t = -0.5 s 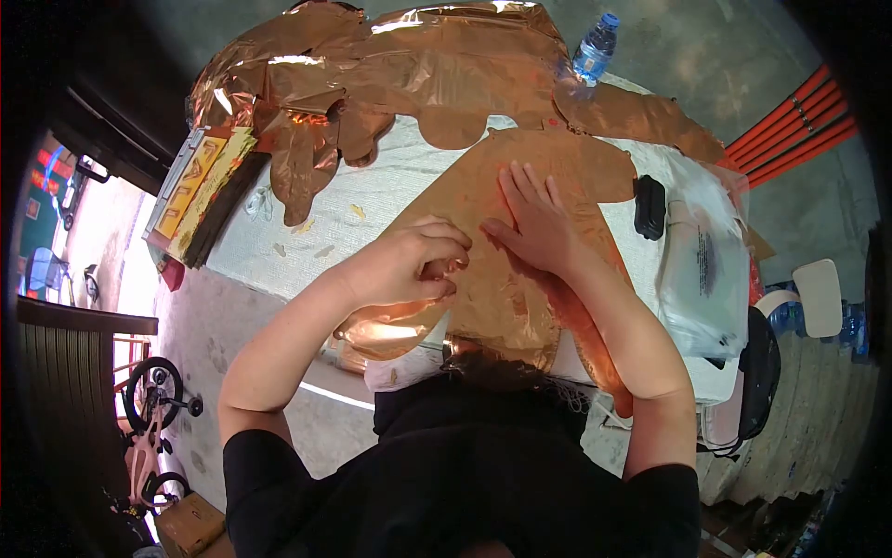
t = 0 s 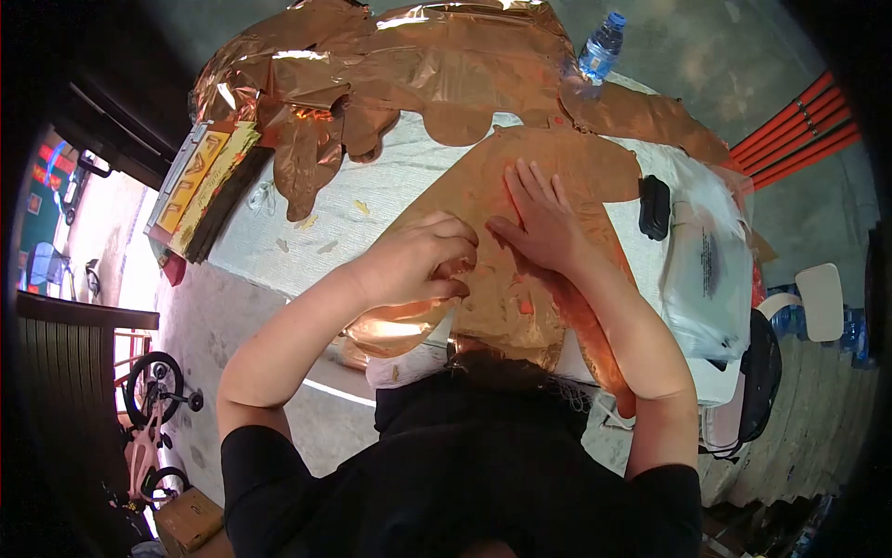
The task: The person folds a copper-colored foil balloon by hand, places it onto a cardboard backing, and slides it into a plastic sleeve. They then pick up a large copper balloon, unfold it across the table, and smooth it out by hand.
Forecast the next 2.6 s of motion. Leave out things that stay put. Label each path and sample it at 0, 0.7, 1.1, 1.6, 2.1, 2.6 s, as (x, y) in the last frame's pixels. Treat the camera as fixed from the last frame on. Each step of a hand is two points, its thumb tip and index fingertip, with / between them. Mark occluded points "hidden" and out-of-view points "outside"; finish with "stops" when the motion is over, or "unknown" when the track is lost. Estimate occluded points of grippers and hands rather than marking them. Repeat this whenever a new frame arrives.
small copper foil balloon: (493, 255) (499, 253) (509, 250) (534, 249) (553, 253) (543, 244)
left hand: (455, 290)/(466, 265) (457, 279)/(465, 256) (531, 173)/(534, 165) (551, 187)/(551, 165) (550, 196)/(561, 174) (548, 194)/(564, 177)
right hand: (491, 222)/(513, 167) (490, 221)/(514, 169) (488, 224)/(508, 183) (549, 329)/(552, 316) (637, 319)/(647, 310) (636, 297)/(644, 288)

